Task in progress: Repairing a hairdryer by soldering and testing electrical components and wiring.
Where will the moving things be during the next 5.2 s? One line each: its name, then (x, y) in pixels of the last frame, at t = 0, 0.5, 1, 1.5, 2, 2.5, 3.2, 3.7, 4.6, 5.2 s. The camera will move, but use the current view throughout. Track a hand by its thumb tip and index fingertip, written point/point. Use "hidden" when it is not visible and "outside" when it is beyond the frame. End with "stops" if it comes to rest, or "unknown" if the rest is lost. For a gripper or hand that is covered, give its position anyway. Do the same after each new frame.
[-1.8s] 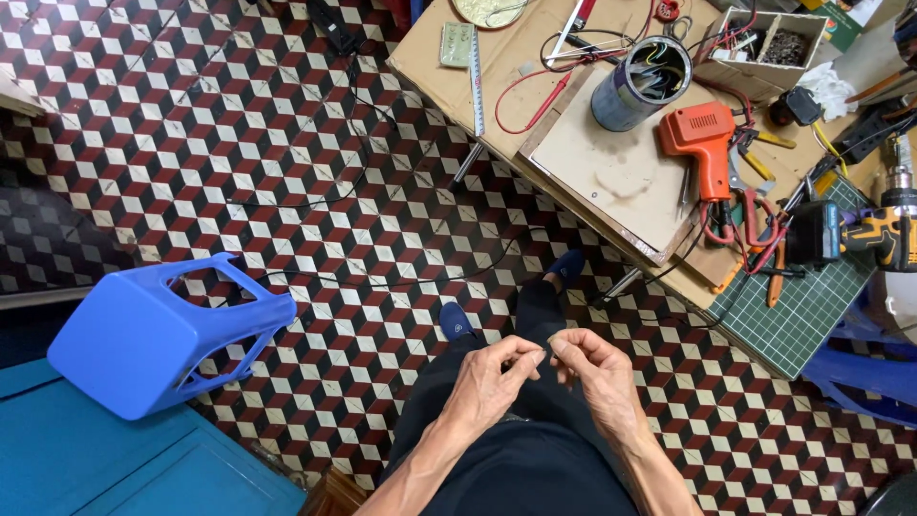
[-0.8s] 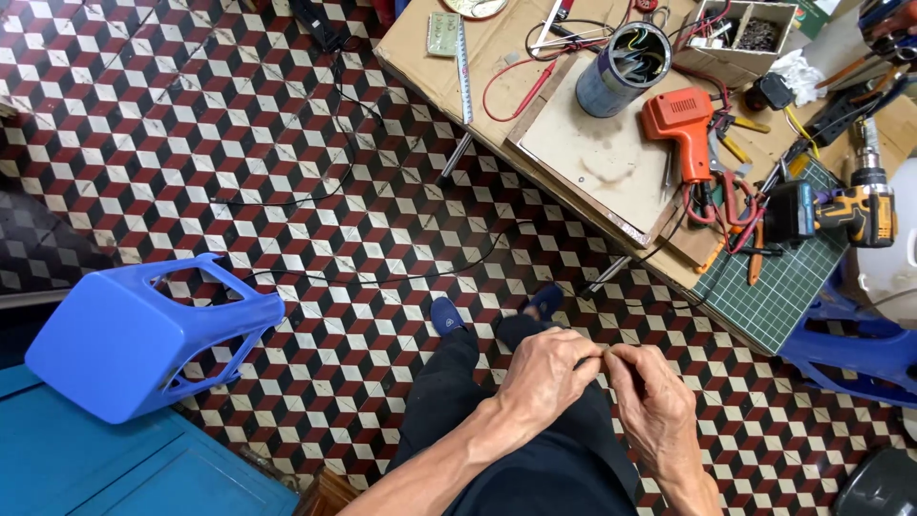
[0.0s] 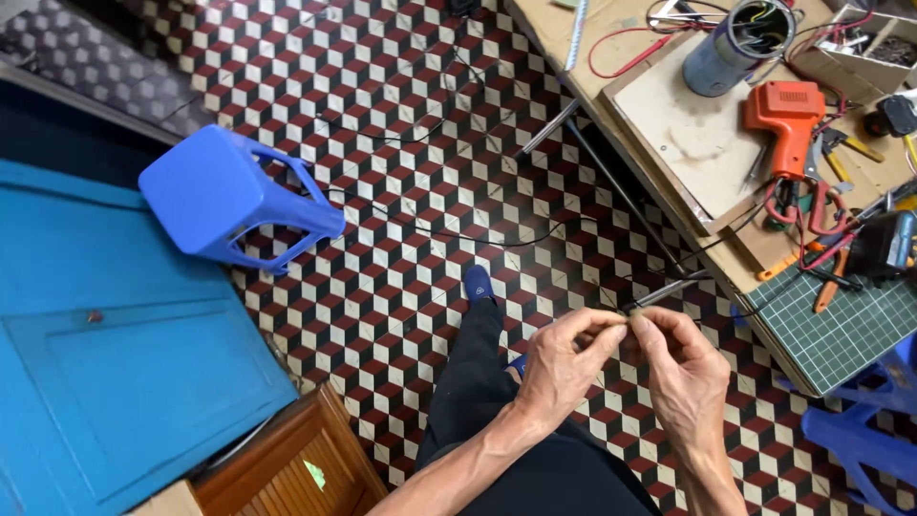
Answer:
black capacitor with wire leads: hidden (535, 360) hidden hidden hidden (577, 335) (553, 367) (554, 370) (551, 378) (550, 352)
left hand: (623, 333)/(624, 326) (565, 353)/(562, 341) (557, 357)/(558, 346) (569, 362)/(575, 351) (585, 378)/(588, 369) (554, 348)/(542, 255) (575, 338)/(583, 352) (580, 344)/(587, 359) (574, 354)/(584, 370) (588, 371)/(587, 356)
right hand: (640, 324)/(636, 315) (604, 332)/(600, 309) (579, 342)/(588, 316) (586, 356)/(599, 325) (613, 384)/(617, 372) (663, 361)/(650, 356) (653, 353)/(634, 326) (625, 352)/(608, 343) (614, 359)/(592, 348) (625, 368)/(609, 353)

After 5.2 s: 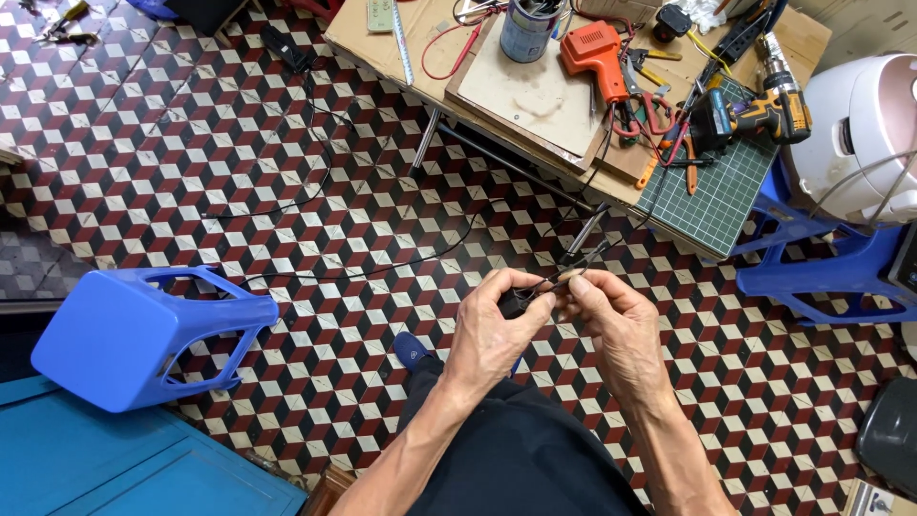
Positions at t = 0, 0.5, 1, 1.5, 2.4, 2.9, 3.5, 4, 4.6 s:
black capacitor with wire leads: (516, 302) (519, 300) (473, 274) (478, 213) (580, 32) outside outside outside outside
left hand: (553, 299)/(547, 289) (556, 296)/(547, 283) (504, 272)/(498, 262) (507, 208)/(503, 193) (606, 23)/(602, 15) outside outside outside outside
right hand: (580, 284)/(563, 281) (587, 278)/(570, 278) (532, 265)/(519, 264) (535, 203)/(527, 206) (615, 40)/(607, 49) (660, 15)/(650, 20) outside outside outside

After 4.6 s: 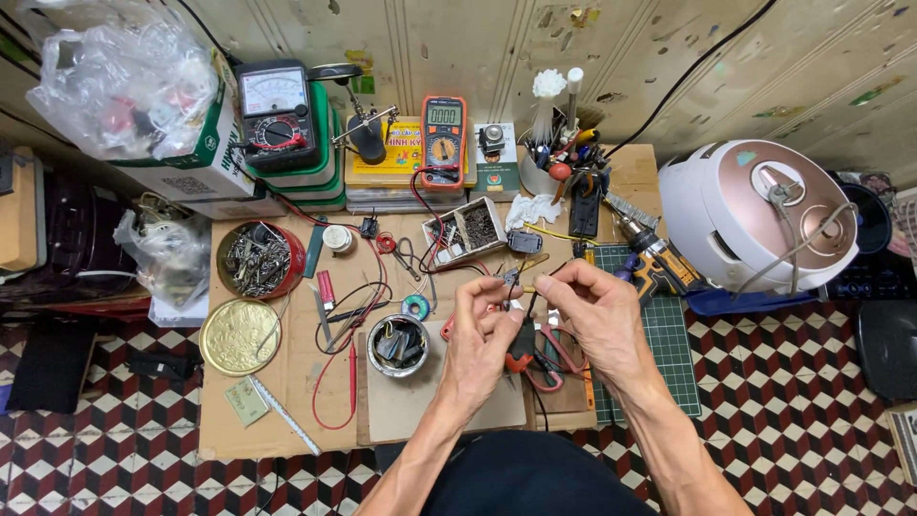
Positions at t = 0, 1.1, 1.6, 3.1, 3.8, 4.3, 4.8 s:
black capacitor with wire leads: (521, 340) (526, 351) (537, 348) (501, 322) (510, 317) (515, 320) (520, 323)
left hand: (519, 319)/(504, 290) (502, 294)/(520, 305) (509, 297)/(519, 308) (527, 313)/(525, 307) (533, 313)/(526, 299) (536, 305)/(527, 295) (536, 308)/(532, 302)
right hand: (544, 282)/(543, 293) (508, 279)/(511, 283) (513, 275)/(514, 281) (550, 287)/(542, 287) (562, 279)/(555, 275) (545, 293)/(542, 285) (554, 283)/(550, 283)

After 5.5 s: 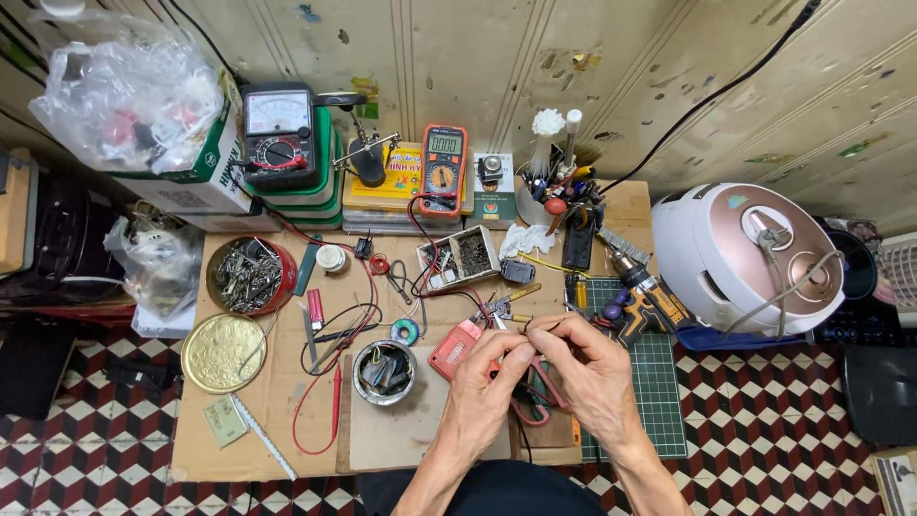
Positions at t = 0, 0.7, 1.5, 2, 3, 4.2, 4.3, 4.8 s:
left hand: (527, 351)/(531, 350) (533, 351)/(537, 345) (528, 344)/(521, 330) (523, 348)/(517, 334) (529, 350)/(526, 336) (516, 357)/(513, 347) (519, 358)/(516, 348) (531, 362)/(527, 351)
right hand: (540, 338)/(534, 339) (551, 327)/(544, 341) (561, 310)/(551, 319) (546, 325)/(540, 323) (554, 333)/(545, 328) (526, 347)/(535, 348) (532, 347)/(542, 350) (544, 351)/(554, 356)

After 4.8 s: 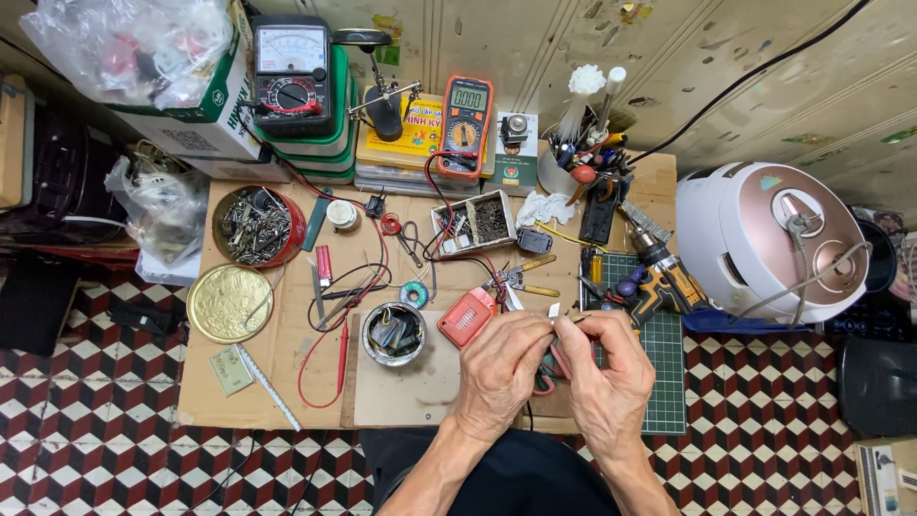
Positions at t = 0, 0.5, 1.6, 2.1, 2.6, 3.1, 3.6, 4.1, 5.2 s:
black capacitor with wire leads: hidden (523, 338) (514, 346) (407, 320) hidden hidden hidden hidden hidden
small white component: hidden hidden hidden hidden hidden (481, 252) (481, 256) (509, 258) (496, 262)
red and black digital multimeter leads: (446, 212) (446, 212) (446, 212) (446, 212) (440, 213) (449, 227) (437, 239) (448, 234) (448, 238)
left hand: (548, 336)/(545, 325) (550, 334)/(545, 316) (529, 337)/(521, 327) (419, 326)/(397, 304) (441, 242)/(426, 232) (466, 251)/(443, 245) (428, 252)/(420, 256) (438, 252)/(428, 259) (447, 278)/(467, 251)
right hand: (563, 325)/(572, 331) (591, 302)/(581, 302) (544, 321)/(556, 300) (438, 294)/(435, 285) (492, 241)/(486, 258) (514, 234)/(518, 251) (482, 265)/(492, 248) (505, 265)/(511, 271) (497, 266)/(500, 273)

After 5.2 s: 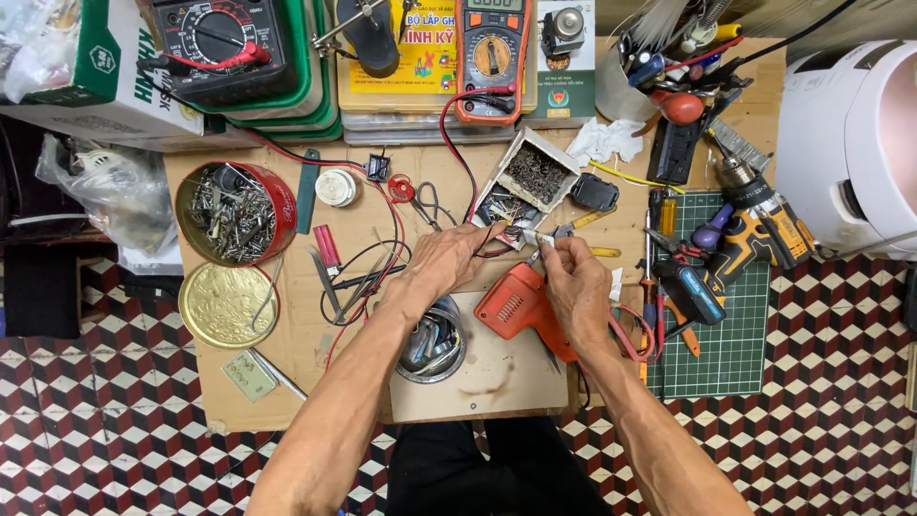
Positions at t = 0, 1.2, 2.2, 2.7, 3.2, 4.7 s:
black capacitor with wire leads: hidden hidden (319, 363) (342, 409) outside outside
small black flashlight: (593, 192) (593, 192) (593, 192) (592, 197) (576, 303) outside
small white component: (543, 241) (536, 223) (520, 217) (520, 217) hidden hidden
left hand: (479, 259)/(502, 222) (489, 256)/(485, 206) (300, 329)/(310, 313) (323, 377)/(332, 362) outside/(279, 499) outside
right hand: (546, 248)/(549, 254) (537, 229)/(548, 234) (531, 225)/(547, 241) (585, 220)/(598, 171) (559, 309)/(595, 274) outside

